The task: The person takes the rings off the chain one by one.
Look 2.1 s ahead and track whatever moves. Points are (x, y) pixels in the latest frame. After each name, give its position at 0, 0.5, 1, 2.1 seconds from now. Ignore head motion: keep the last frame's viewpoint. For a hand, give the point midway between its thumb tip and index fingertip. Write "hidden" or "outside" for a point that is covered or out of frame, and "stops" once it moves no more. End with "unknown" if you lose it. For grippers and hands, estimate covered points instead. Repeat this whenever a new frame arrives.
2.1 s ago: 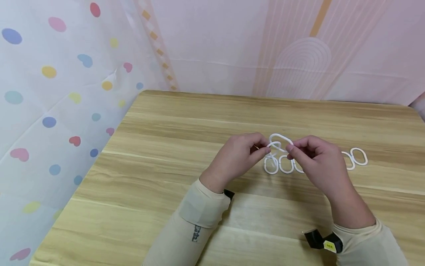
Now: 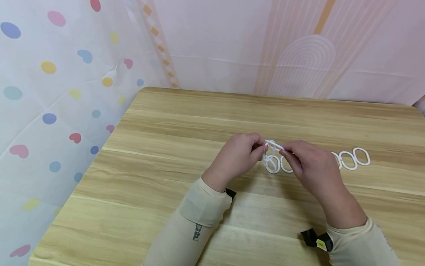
white oval plastic ring: (276, 146) (273, 146) (273, 146) (281, 154)
right hand: (271, 152) (270, 151) (270, 151) (280, 158)

